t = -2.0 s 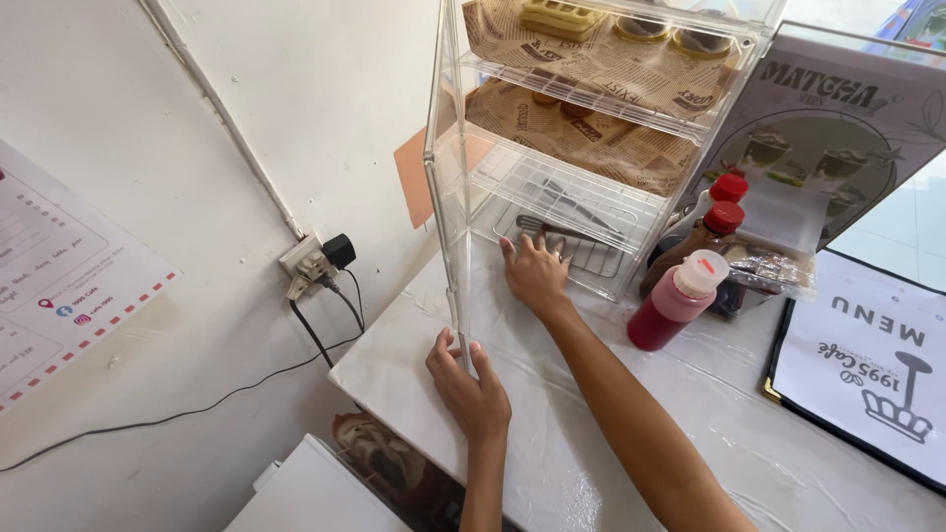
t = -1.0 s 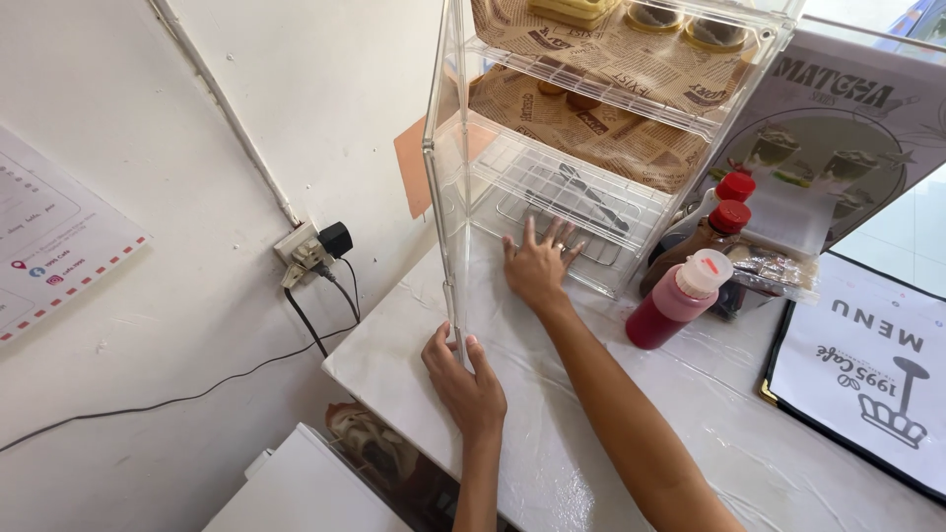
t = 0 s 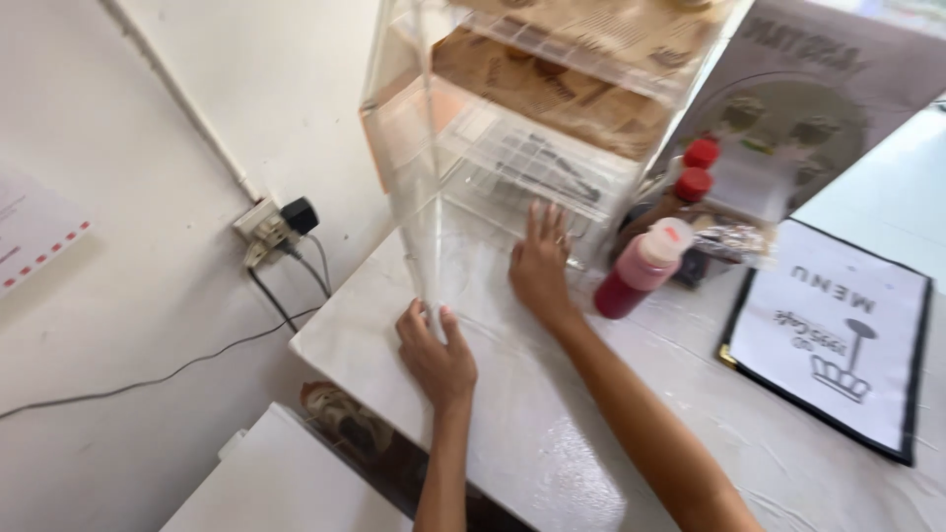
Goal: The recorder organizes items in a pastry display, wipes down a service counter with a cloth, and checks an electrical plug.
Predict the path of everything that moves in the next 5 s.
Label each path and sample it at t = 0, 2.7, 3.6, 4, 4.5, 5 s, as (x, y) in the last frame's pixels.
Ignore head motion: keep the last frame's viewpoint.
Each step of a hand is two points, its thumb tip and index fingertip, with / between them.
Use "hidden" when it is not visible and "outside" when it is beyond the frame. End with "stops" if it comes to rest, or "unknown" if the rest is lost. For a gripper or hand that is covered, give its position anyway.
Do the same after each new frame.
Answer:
clear acrylic display case door: (406, 133) (571, 152) stops
dark gray cleaning cloth: hidden outside (759, 529) (617, 412) (348, 325) (469, 306)
right hand: (522, 244)/(539, 203) outside (689, 496)/(676, 443) (582, 417)/(567, 370) (352, 341)/(336, 303) (447, 311)/(448, 277)

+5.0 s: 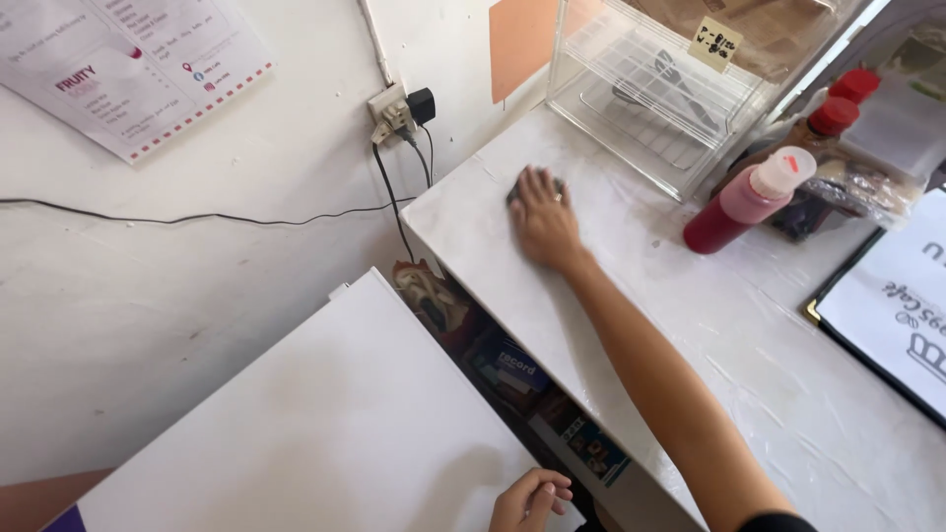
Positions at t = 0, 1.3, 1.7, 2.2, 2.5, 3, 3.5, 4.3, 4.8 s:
dark gray cleaning cloth: (537, 195) outside outside outside outside outside outside outside outside
left hand: (548, 483)/(562, 484) outside (807, 509)/(814, 507) (783, 508)/(795, 500) (784, 502)/(793, 495) (803, 515)/(807, 506) (782, 493)/(786, 483) (789, 488)/(795, 479) (766, 492)/(760, 474)
right hand: (515, 205)/(524, 174) outside outside outside outside outside outside outside outside

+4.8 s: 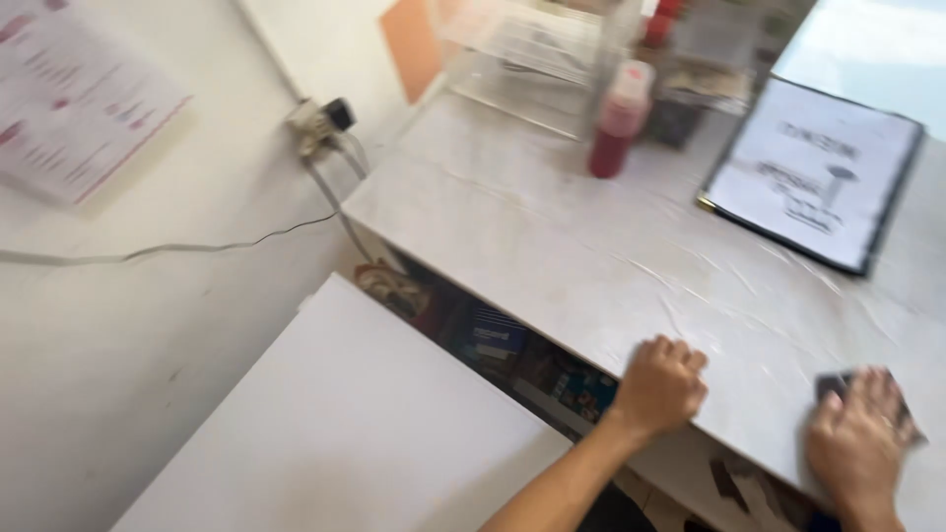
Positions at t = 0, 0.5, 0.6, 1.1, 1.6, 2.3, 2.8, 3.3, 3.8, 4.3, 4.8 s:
dark gray cleaning cloth: (865, 406) (743, 324) (698, 312) (567, 233) (551, 190) stops
beige plug with black cord: (307, 145) (307, 145) (307, 145) (307, 145) (298, 147) (304, 140) (303, 157) (342, 126) (336, 124) (329, 121) (320, 116)
left hand: (699, 375)/(693, 363) (624, 422)/(631, 401) (588, 400)/(593, 384) (481, 337)/(484, 331) (285, 152)/(267, 138) (280, 130)/(274, 128) (285, 135)/(279, 141) (325, 134)/(326, 137) (356, 152)/(343, 145) (351, 152)/(342, 147) (352, 153)/(335, 149)
right hand: (837, 396)/(874, 370) (724, 335)/(740, 311) (671, 324)/(679, 293) (498, 231)/(497, 193) (315, 110)/(325, 133) (280, 95)/(299, 114) (302, 127)/(300, 131) (322, 115)/(338, 125) (320, 116)/(339, 125) (315, 116)/(333, 123) (311, 118)/(329, 127)

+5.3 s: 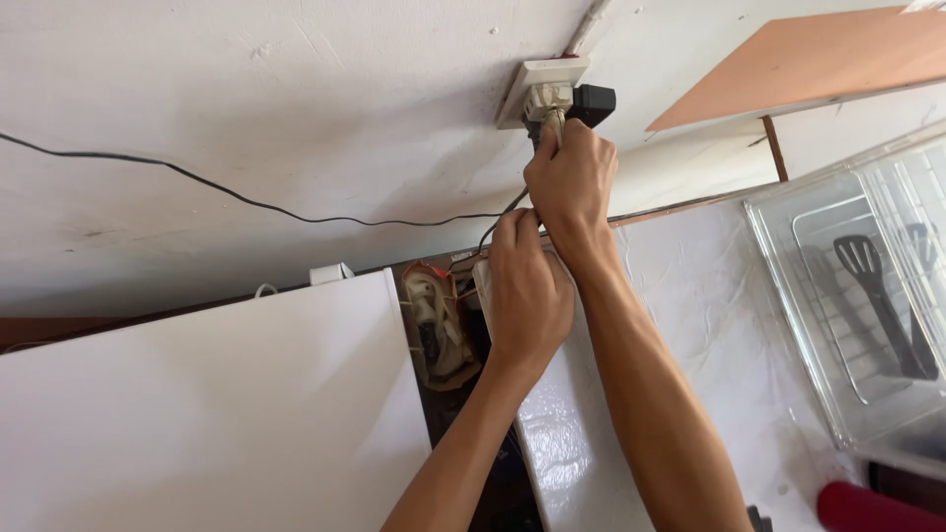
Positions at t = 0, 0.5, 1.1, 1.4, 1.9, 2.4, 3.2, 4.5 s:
dark gray cleaning cloth: (758, 519) (758, 519) (758, 519) (758, 519) (758, 519) (758, 519) outside (680, 309)
beige plug with black cord: (554, 124) (559, 120) (568, 117) (573, 102) (527, 118) stops
left hand: (547, 249)/(535, 213) (546, 242)/(549, 226) (538, 253)/(541, 250) (541, 241)/(544, 236) (487, 256)/(500, 257) outside outside (725, 386)/(728, 331)
right hand: (543, 125)/(550, 153) (551, 124)/(558, 161) (553, 120)/(559, 151) (555, 116)/(568, 145) (662, 520)/(662, 474) outside outside outside

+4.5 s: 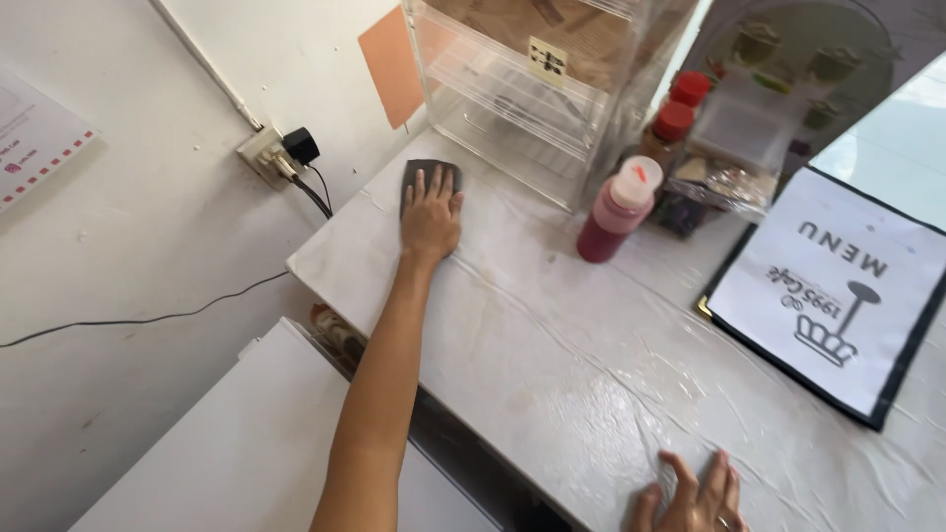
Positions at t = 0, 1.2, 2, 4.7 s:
dark gray cleaning cloth: (430, 185) (482, 269) outside outside
left hand: (453, 195)/(437, 171) (489, 280)/(493, 248) outside (824, 302)/(818, 271)
right hand: (656, 487)/(672, 456) outside outside unknown

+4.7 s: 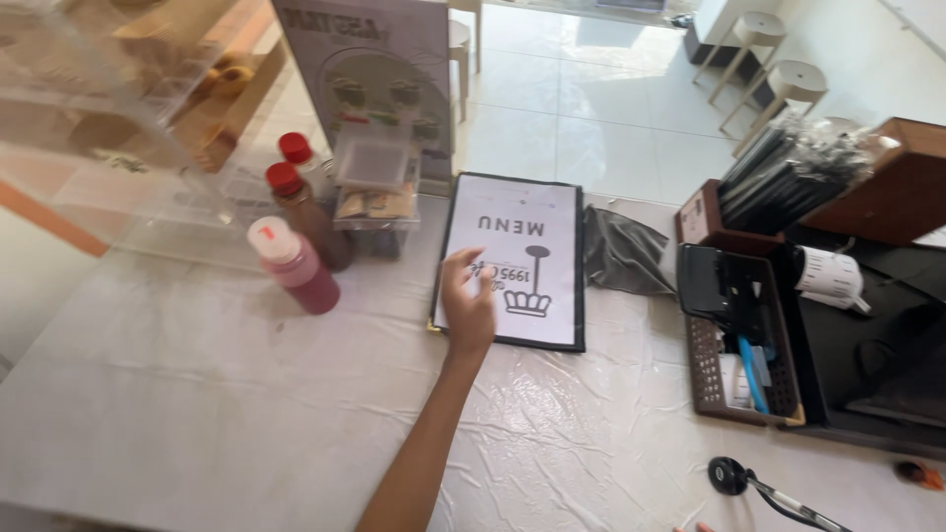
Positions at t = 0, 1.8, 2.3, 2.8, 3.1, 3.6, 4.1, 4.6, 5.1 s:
dark gray cleaning cloth: (627, 251) (627, 251) (617, 397) (303, 329) (327, 315) (325, 303) (389, 332) (493, 464) (641, 468)
left hand: (485, 272)/(472, 250) (603, 274)/(600, 239) (616, 438)/(615, 395) (330, 326)/(296, 308) (356, 315)/(337, 286) (358, 307)/(328, 283) (419, 345)/(400, 306) (529, 523)/(516, 450) outside/(675, 457)

